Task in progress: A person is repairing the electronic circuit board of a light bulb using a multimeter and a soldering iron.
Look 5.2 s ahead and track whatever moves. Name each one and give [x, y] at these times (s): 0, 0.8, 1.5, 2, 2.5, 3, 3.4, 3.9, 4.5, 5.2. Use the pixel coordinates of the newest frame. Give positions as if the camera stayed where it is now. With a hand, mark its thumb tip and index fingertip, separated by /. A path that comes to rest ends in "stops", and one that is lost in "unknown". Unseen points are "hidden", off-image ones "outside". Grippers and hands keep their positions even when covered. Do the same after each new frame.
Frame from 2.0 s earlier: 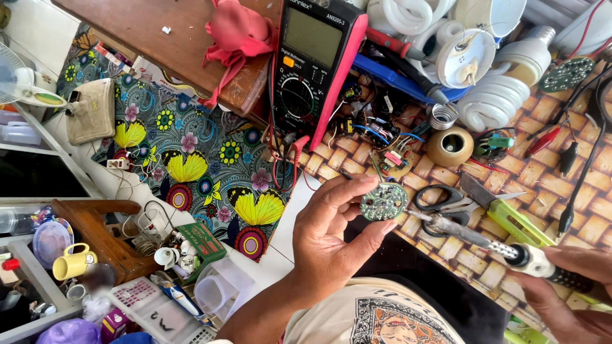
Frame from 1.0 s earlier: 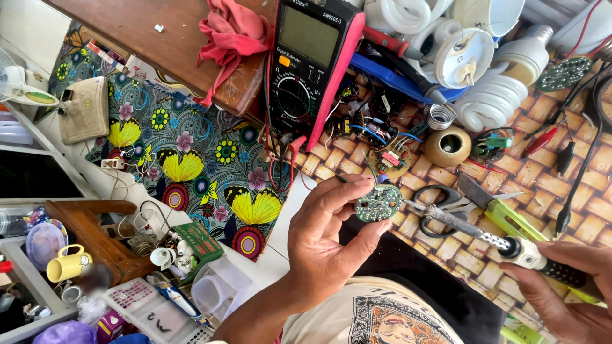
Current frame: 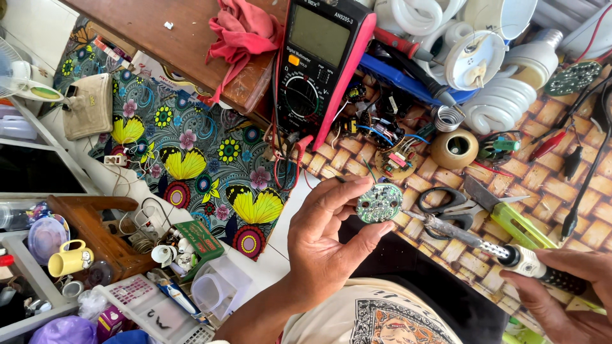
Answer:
round green circuit board: [380, 203] [380, 202] [390, 207] [391, 210] [393, 211] [393, 213] [395, 214] [396, 218] [394, 218] [392, 213]
soldering iron with black and white handle: [510, 256] [506, 255] [506, 258] [503, 260] stops
left hand: [387, 227]/[364, 184] [385, 225]/[369, 183] [393, 230]/[379, 187] [393, 237]/[379, 189] [394, 236]/[381, 190] [395, 239]/[383, 193] [400, 241]/[384, 195] [404, 247]/[382, 201] [401, 246]/[381, 202] [398, 244]/[378, 194]
right hand: [511, 286]/[547, 252] [508, 286]/[539, 252] [510, 288]/[543, 253] [505, 286]/[536, 255] [508, 297]/[538, 252] [510, 293]/[534, 253] [510, 291]/[534, 256] [515, 298]/[535, 257] [512, 307]/[532, 254] [506, 299]/[534, 251]

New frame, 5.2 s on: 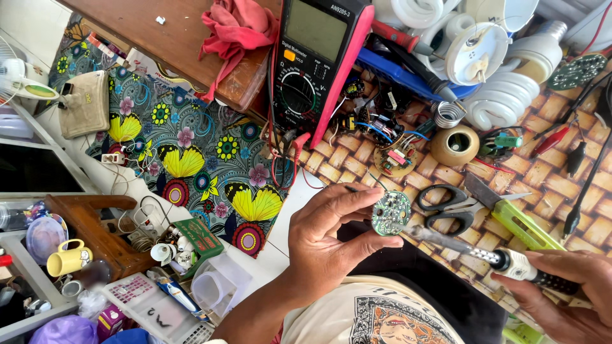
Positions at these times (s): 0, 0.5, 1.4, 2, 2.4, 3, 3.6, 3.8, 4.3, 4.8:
round green circuit board: [391, 212] [397, 213] [393, 214] [389, 208] [389, 208] [361, 202] [374, 210] [376, 209] [379, 209] [382, 207]
soldering iron with black and white handle: [501, 260] [524, 253] [523, 250] [523, 248] [518, 249] [528, 248] [513, 251] stops
left hand: [397, 243]/[377, 192] [406, 241]/[378, 198] [393, 244]/[382, 193] [386, 234]/[380, 187] [384, 230]/[386, 189] [389, 230]/[373, 178] [388, 221]/[372, 182] [383, 217]/[374, 189] [375, 215]/[380, 190] [381, 217]/[382, 187]
right hand: [507, 297]/[535, 249] [527, 286]/[563, 243] [528, 292]/[558, 243] [533, 283]/[564, 244] [525, 290]/[553, 244] [534, 288]/[564, 248] [520, 288]/[551, 245] [523, 287]/[550, 246] [518, 281]/[549, 245] [513, 278]/[547, 247]

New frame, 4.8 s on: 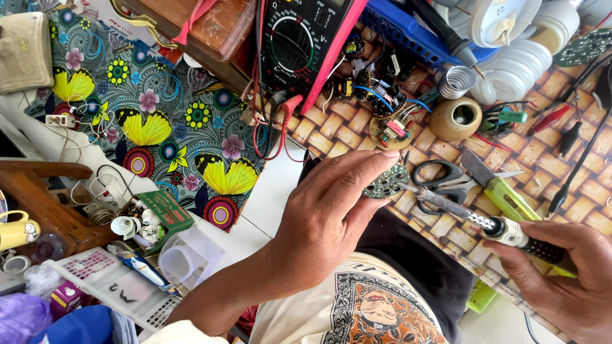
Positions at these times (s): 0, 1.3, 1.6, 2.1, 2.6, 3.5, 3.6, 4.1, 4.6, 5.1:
round green circuit board: [387, 181] [395, 178] [394, 177] [391, 175] [390, 174] [389, 180] [388, 181] [384, 180] [373, 176] [381, 180]
left hand: [382, 192]/[391, 158] [378, 193]/[400, 153] [375, 193]/[397, 156] [376, 191]/[393, 149] [376, 190]/[393, 150] [368, 195]/[395, 160] [366, 196]/[394, 160] [372, 196]/[387, 160] [374, 196]/[368, 155] [381, 188]/[377, 162]
right hand: [497, 254]/[532, 225] [504, 267]/[537, 228] [507, 271]/[538, 228] [510, 275]/[538, 221] [508, 269]/[538, 219] [504, 270]/[529, 225] [505, 267]/[532, 225] [504, 269]/[532, 225] [497, 266]/[525, 226] [495, 269]/[522, 231]

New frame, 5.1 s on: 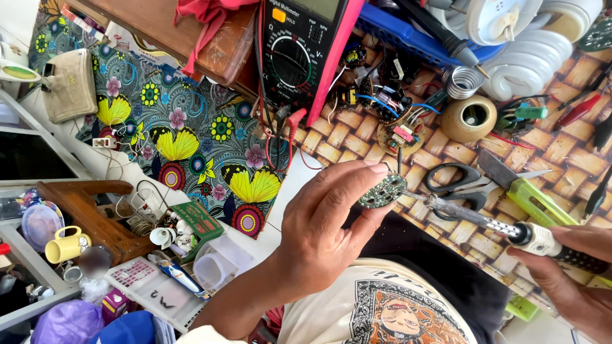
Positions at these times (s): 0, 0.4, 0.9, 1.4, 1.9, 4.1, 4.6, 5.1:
round green circuit board: [383, 190] [382, 191] [385, 187] [387, 185] [384, 184] [392, 190] [494, 138] outside
soldering iron with black and white handle: [520, 234] [518, 234] [515, 235] [513, 238] [512, 236] hidden outside outside
left hand: [387, 198]/[376, 174] [389, 197]/[377, 175] [385, 199]/[376, 174] [374, 197]/[384, 168] [378, 197]/[381, 164] [405, 208]/[382, 172] [492, 155]/[496, 112] outside
right hand: [529, 276]/[558, 233] [529, 282]/[555, 231] [532, 288]/[553, 228] stops

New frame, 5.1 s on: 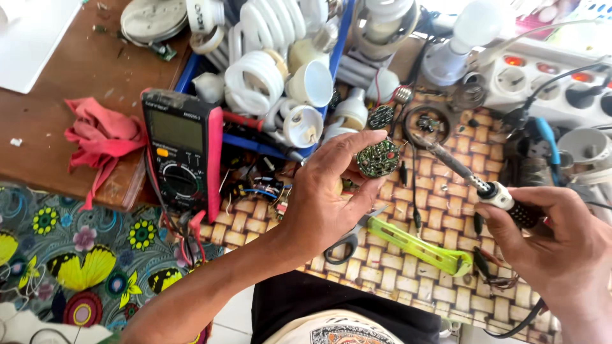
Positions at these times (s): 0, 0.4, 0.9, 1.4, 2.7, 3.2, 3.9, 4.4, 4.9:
round green circuit board: [378, 158] [418, 143] [426, 137] [421, 136] [414, 142] stops
soldering iron with black and white handle: [488, 191] [528, 174] [526, 187] [521, 194] [507, 201] [504, 203] [505, 201] [507, 197] [509, 201]
left hand: [380, 180]/[383, 139] [425, 166]/[418, 122] [429, 156]/[425, 118] [425, 153]/[422, 116] [418, 159]/[421, 122] [417, 161]/[418, 121] [419, 163]/[419, 122] [417, 165]/[417, 126] [420, 163]/[417, 126]
right hand: [486, 215]/[522, 197] [519, 205]/[559, 180] [521, 206]/[554, 186] [517, 218]/[550, 194] [508, 224]/[537, 202] [506, 229]/[532, 205] [506, 224]/[538, 202] [507, 222]/[543, 197] [510, 224]/[544, 198]

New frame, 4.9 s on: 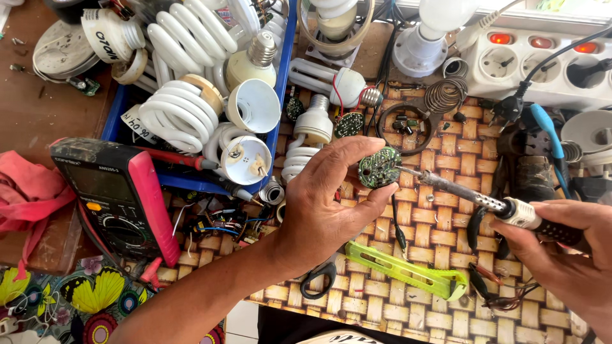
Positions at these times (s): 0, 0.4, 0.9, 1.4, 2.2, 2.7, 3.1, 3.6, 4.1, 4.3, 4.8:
soldering iron with black and white handle: [505, 208] [501, 207] [500, 206] [496, 206] [506, 206] [496, 210] stops
right hand: [508, 235]/[546, 203] [502, 233]/[539, 200] [501, 231]/[537, 202] [500, 233]/[538, 204] [505, 239]/[541, 201] [497, 236]/[528, 202] [494, 238]/[528, 207] [500, 244]/[526, 214] [498, 245]/[531, 207] [497, 242]/[532, 207] [494, 243]/[528, 211]

